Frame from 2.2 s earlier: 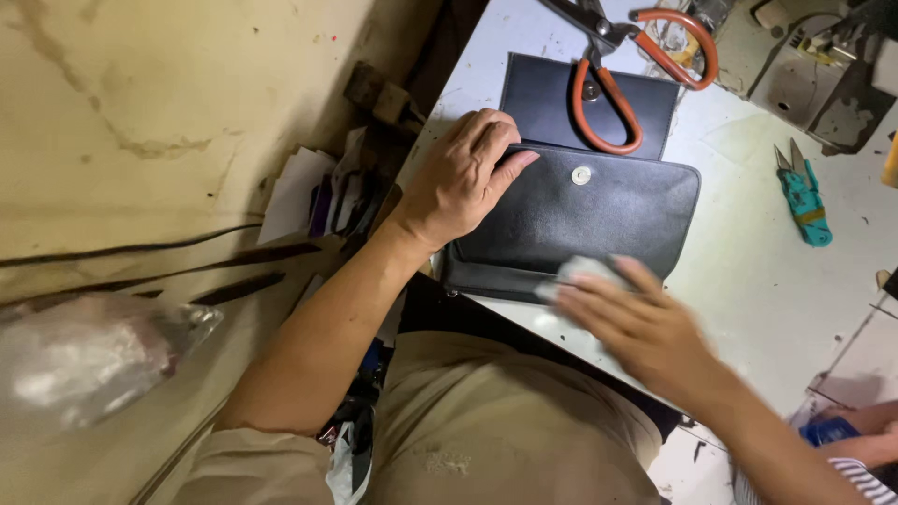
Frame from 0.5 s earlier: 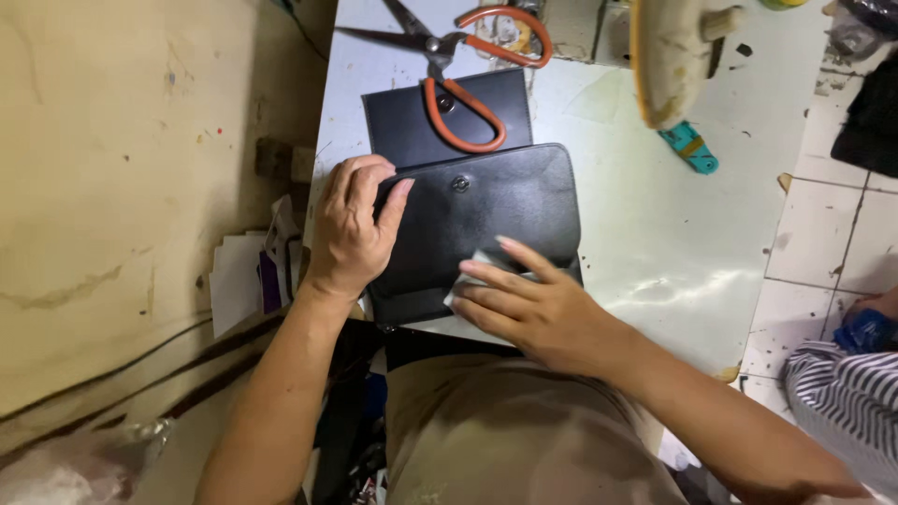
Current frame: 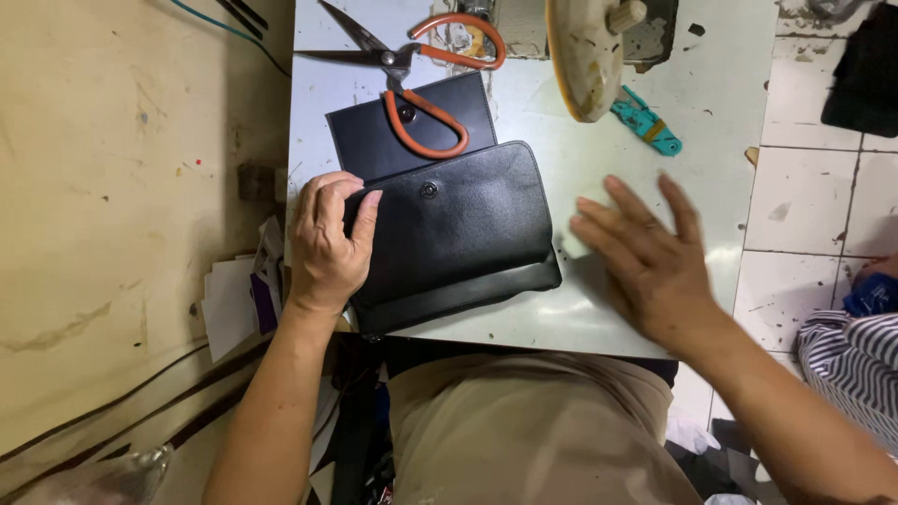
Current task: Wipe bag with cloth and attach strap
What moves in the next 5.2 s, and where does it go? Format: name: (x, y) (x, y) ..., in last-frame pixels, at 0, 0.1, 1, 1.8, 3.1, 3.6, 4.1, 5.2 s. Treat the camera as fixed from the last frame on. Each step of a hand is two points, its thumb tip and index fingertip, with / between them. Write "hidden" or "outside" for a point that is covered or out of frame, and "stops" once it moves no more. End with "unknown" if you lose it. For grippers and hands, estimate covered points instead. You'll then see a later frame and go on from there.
black leather bag: (443, 227) (443, 229) (449, 262) (446, 253) (444, 248) (440, 247) (446, 248) (453, 254)
small white cloth: (572, 245) (551, 262) hidden hidden hidden hidden hidden hidden
left hand: (374, 193)/(358, 187) (373, 194)/(358, 188) (421, 394)/(432, 377) (340, 365)/(316, 346) (397, 350)/(373, 335) (394, 346)/(374, 338) (401, 344)/(378, 337) (401, 346)/(382, 337)
right hand: (604, 246)/(575, 221) (578, 291)/(545, 262) (629, 230)/(627, 186) (519, 259)/(519, 184) (434, 298)/(419, 296) (406, 298)/(386, 302) (472, 282)/(452, 286) (426, 297)/(403, 295)

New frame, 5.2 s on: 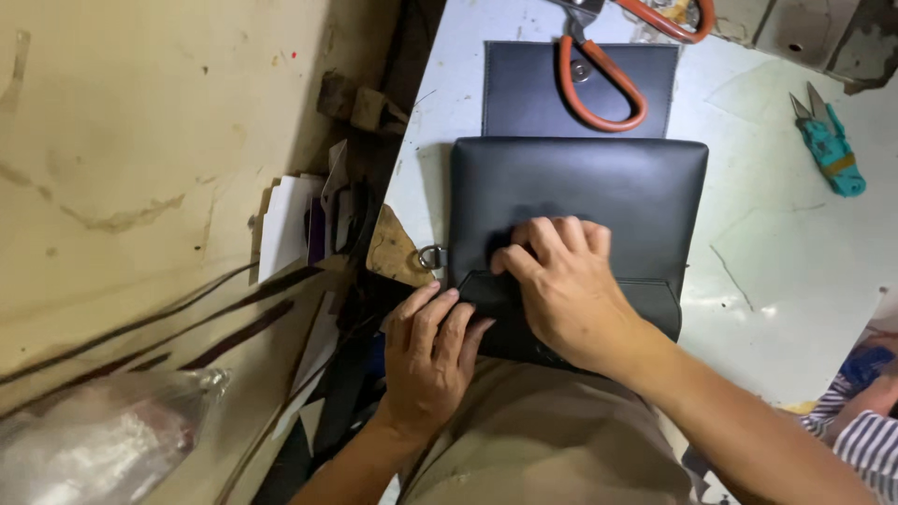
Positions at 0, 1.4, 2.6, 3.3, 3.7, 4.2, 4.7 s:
black leather bag: (572, 238) (566, 234) (529, 240) (530, 237) (519, 234) (555, 234) (573, 240)
left hand: (489, 321)/(471, 308) (497, 316)/(469, 289) (478, 298)/(450, 283) (470, 301)/(440, 280) (459, 291)/(433, 276) (469, 300)/(460, 285) (521, 285)/(517, 274)
right hand: (525, 276)/(497, 267) (520, 296)/(487, 279) (582, 279)/(585, 271) (518, 280)/(509, 259) (598, 265)/(612, 269) (666, 271)/(694, 288) (684, 309)/(689, 318)

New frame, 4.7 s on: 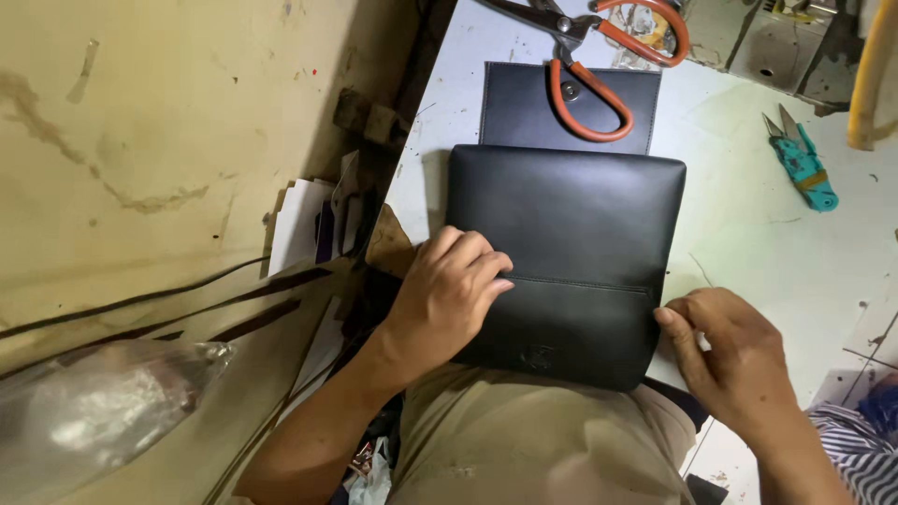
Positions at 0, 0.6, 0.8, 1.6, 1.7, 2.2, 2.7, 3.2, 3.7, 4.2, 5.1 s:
left hand: (510, 285)/(506, 274) (448, 230)/(449, 240) (314, 221)/(327, 233) (383, 296)/(393, 262) (433, 295)/(443, 264) (438, 292)/(427, 296) (415, 279)/(424, 277) (449, 284)/(461, 273) (446, 282)/(441, 287) (395, 289)/(423, 266) (417, 314)/(428, 297)
right hand: (665, 313)/(671, 323) (721, 323)/(714, 315) (723, 319)/(723, 308) (481, 347)/(472, 299) (482, 344)/(474, 301) (483, 326)/(480, 293) (482, 325)/(479, 293) (482, 332)/(480, 303) (610, 291)/(622, 296) (692, 275)/(733, 237) (741, 298)/(750, 294)

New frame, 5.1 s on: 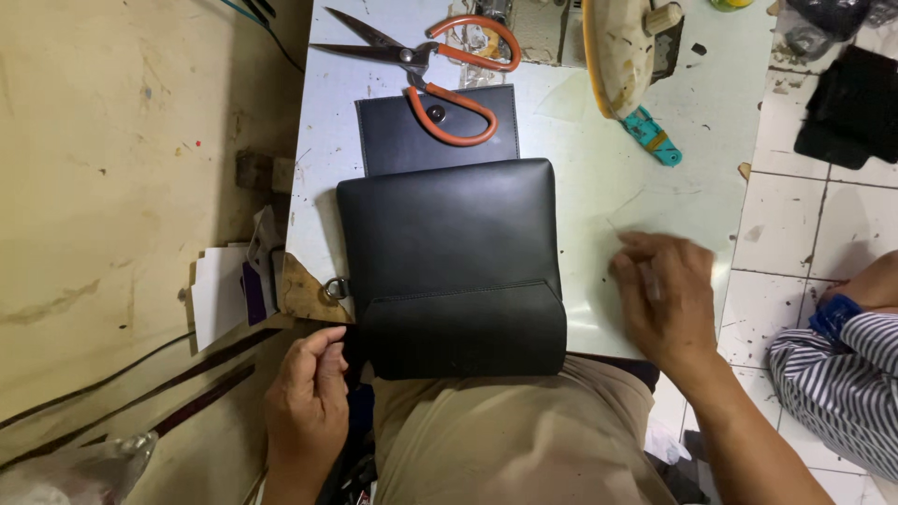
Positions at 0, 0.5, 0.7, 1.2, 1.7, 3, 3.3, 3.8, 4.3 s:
black leather bag: (453, 255) (446, 262) (449, 261) (450, 259) (450, 256) (429, 228) (442, 227) (393, 189) (469, 325)
left hand: (334, 351)/(343, 331) (320, 350)/(336, 321) (329, 335)/(333, 322) (351, 332)/(349, 314) (387, 328)/(383, 305) (486, 305)/(480, 294) (466, 336)/(461, 261) (338, 244)/(332, 162) (381, 338)/(374, 294)
right hand: (623, 261)/(628, 255) (547, 299)/(530, 265) (473, 310)/(446, 275) (558, 272)/(533, 229) (622, 273)/(618, 226) (569, 290)/(564, 237) (575, 279)/(577, 227) (537, 277)/(533, 236) (533, 316)/(530, 267)

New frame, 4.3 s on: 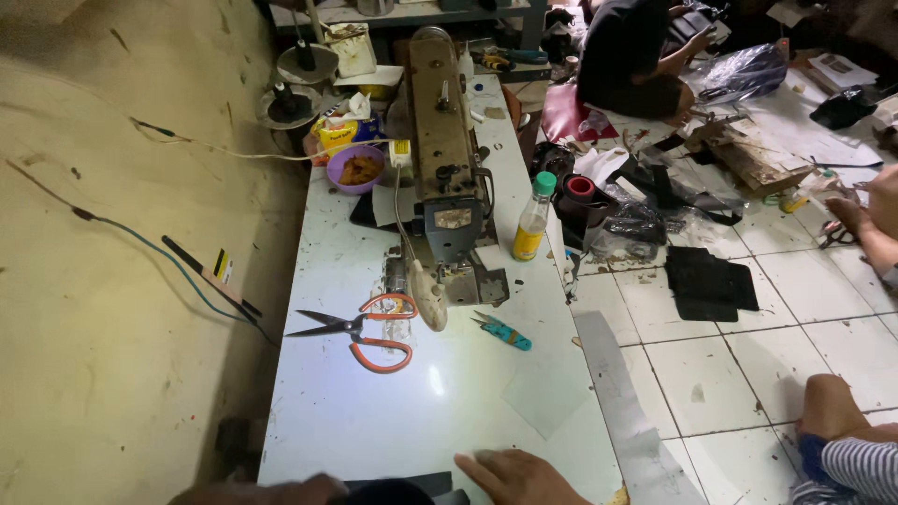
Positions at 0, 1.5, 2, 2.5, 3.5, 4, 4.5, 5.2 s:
black leather bag: (400, 491) (359, 415) (367, 436) (354, 443) (370, 450) (371, 452) (372, 450) (374, 445)
left hand: (331, 500)/(327, 475) (345, 321)/(339, 311) (401, 394)/(391, 362) (256, 408)/(215, 404) (329, 392)/(255, 356) (348, 413)/(343, 380) (322, 432)/(313, 405) (382, 412)/(343, 373)
right hand: (476, 498)/(462, 452) (610, 421)/(616, 418) (508, 416)/(494, 388) (374, 451)/(367, 390) (379, 353)/(373, 307) (378, 357)/(371, 315) stops

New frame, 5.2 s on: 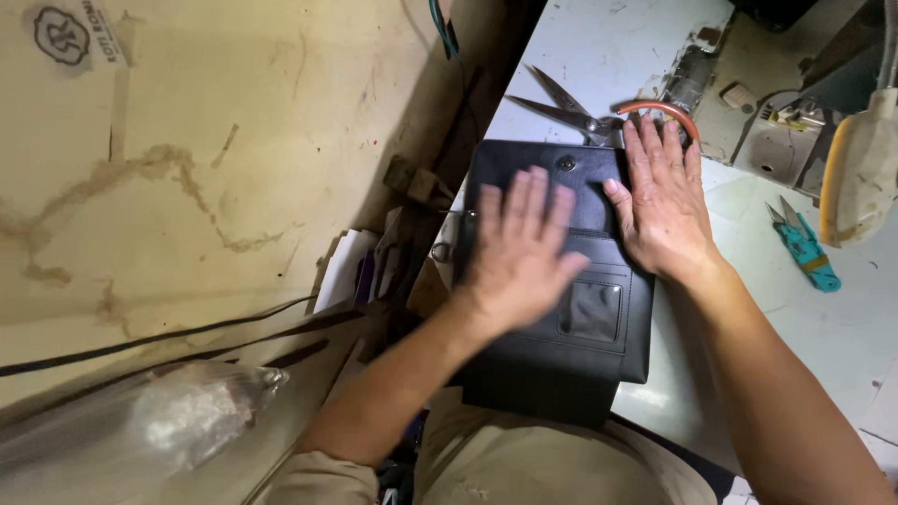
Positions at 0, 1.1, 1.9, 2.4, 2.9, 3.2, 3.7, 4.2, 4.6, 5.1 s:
left hand: (586, 260)/(564, 191) (540, 393)/(518, 316) (646, 420)/(654, 369) (569, 287)/(568, 271) (555, 255)/(547, 257) (470, 218)/(477, 223) (529, 268)/(524, 262) (507, 269)/(500, 237) (593, 298)/(594, 267) (570, 298)/(557, 264)

